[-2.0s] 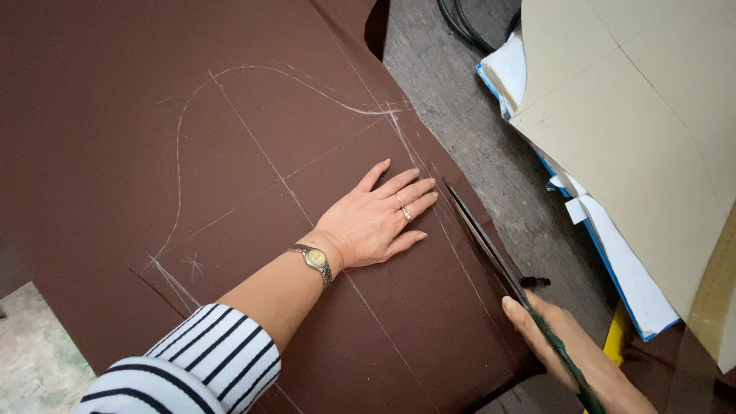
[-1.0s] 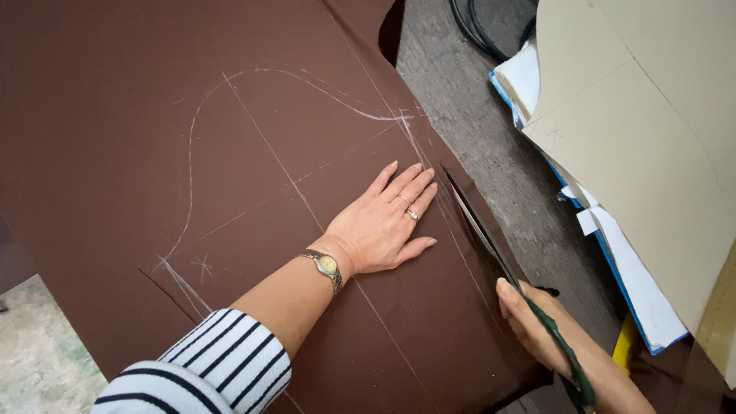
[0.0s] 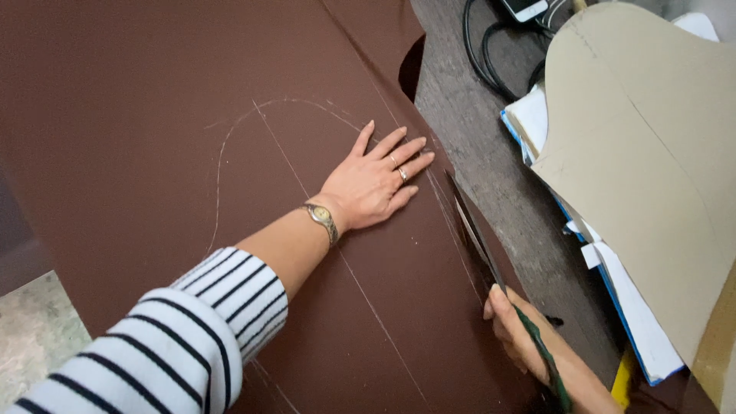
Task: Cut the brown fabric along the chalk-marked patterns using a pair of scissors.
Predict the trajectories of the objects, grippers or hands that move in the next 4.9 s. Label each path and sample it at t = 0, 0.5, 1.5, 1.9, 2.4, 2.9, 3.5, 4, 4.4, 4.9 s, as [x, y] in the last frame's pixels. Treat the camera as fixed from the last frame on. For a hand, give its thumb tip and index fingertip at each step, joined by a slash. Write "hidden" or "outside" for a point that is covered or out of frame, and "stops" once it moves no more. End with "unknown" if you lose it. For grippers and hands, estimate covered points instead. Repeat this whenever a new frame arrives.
green-handled scissors: [501, 285] [497, 285] [490, 264] [485, 260] [484, 258] [479, 247] [483, 254] [478, 250] stops
right hand: [495, 290]/[487, 322] [489, 282]/[485, 318] [480, 261]/[479, 301] [474, 257]/[475, 296] [476, 258]/[474, 295] [467, 241]/[470, 283] [470, 256]/[494, 257] [468, 248]/[467, 288] [468, 245]/[463, 284] [461, 240]/[472, 288]

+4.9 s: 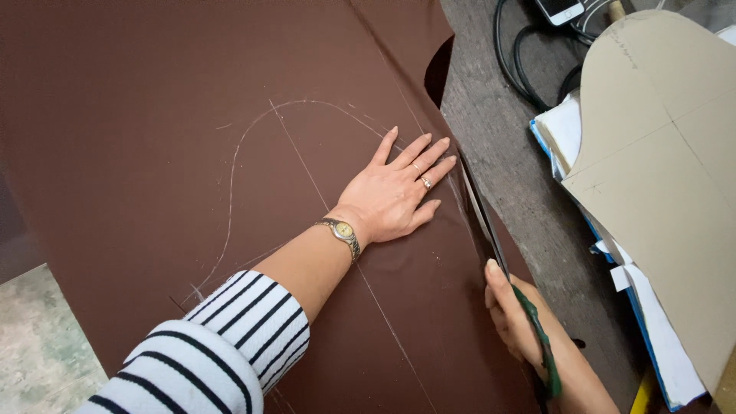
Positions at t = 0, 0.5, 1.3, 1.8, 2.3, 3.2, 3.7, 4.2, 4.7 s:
green-handled scissors: [503, 265] [491, 242] [577, 412] outside outside outside outside outside outside
narrow brown fabric scrap: hidden hidden [494, 183] [555, 309] outside hidden hidden hidden hidden
left hand: [440, 206]/[454, 159] [439, 205]/[451, 156] [465, 217]/[470, 180] [558, 298]/[554, 289] outside outside outside [23, 278]/[34, 289] [2, 52]/[51, 55]
right hand: [488, 258]/[497, 309] [488, 244]/[477, 290] outside outside outside outside outside outside outside

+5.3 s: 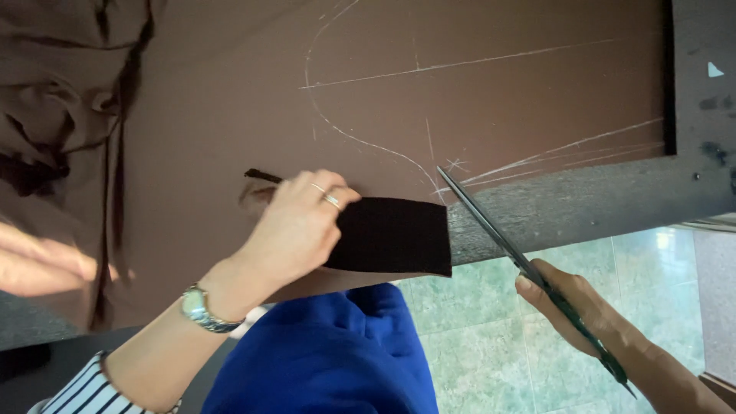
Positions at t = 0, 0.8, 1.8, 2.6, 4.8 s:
green-handled scissors: [522, 263] [528, 306] [488, 297] [489, 294] hidden
left hand: [326, 222]/[354, 197] [427, 230]/[433, 234] [415, 233]/[428, 233] [409, 229]/[425, 232] [389, 221]/[399, 209]
right hand: [516, 282]/[536, 301] [524, 326]/[509, 336] [478, 312]/[485, 337] [483, 316]/[485, 337] unknown

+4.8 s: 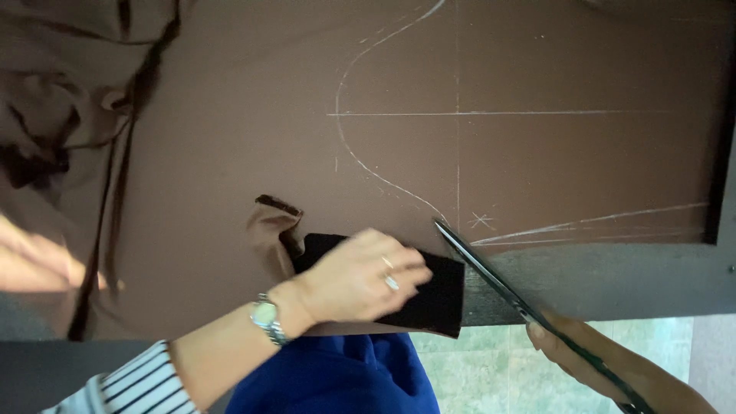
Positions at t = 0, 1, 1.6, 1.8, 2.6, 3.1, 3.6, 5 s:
green-handled scissors: hidden [528, 277] [517, 260] [510, 256] [515, 253] [478, 249] [453, 247] [408, 255]
left hand: [414, 290]/[425, 275] [369, 251]/[377, 241] [367, 250]/[375, 240] [366, 252]/[375, 240] [361, 250]/[364, 241] [361, 250]/[363, 240] [340, 227]/[340, 223] [253, 152]/[258, 138]

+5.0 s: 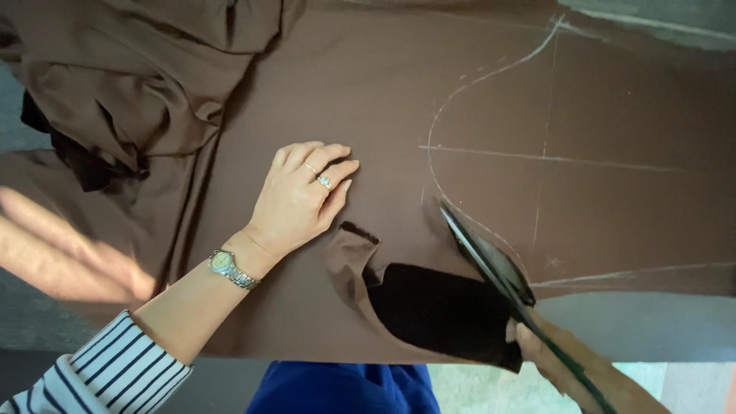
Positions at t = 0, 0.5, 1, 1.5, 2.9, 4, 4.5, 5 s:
green-handled scissors: [517, 307] [504, 300] [497, 300] [494, 303] [493, 294] [475, 286] [468, 284] [466, 277]
left hand: [346, 178]/[355, 165] [348, 182]/[355, 166] [345, 180]/[355, 168] [349, 183]/[359, 169] [352, 191]/[366, 186] [350, 194]/[365, 188] [358, 190]/[370, 181] [397, 116]/[407, 73]
right hand: [496, 323]/[494, 347] [503, 323]/[489, 342] [495, 321]/[491, 354] [488, 323]/[473, 341] [485, 309]/[487, 342] [468, 283]/[461, 327] [462, 283]/[454, 326] [455, 280]/[459, 323]

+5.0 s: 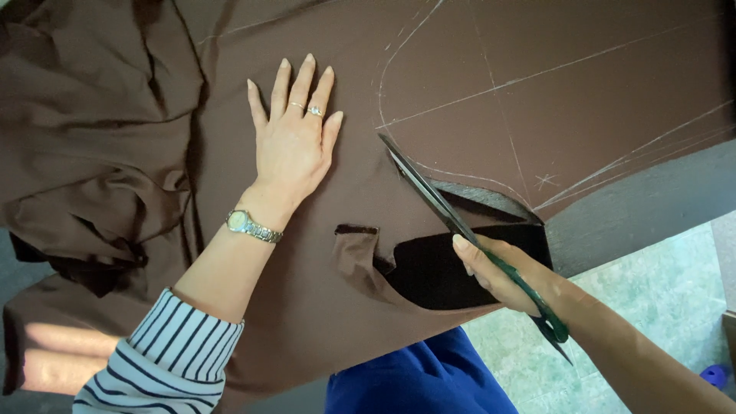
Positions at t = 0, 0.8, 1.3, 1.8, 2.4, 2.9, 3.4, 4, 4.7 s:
green-handled scissors: [463, 230] [457, 231] [451, 233] [448, 233] [444, 236] [427, 230] [419, 232] [398, 224] [389, 217]
right hand: [454, 238]/[475, 274] [446, 239]/[467, 275] [439, 238]/[460, 276] [436, 239]/[458, 274] [433, 237]/[457, 282] [413, 225]/[428, 271] [403, 233]/[409, 272] [385, 216]/[397, 265] [381, 218]/[378, 262]

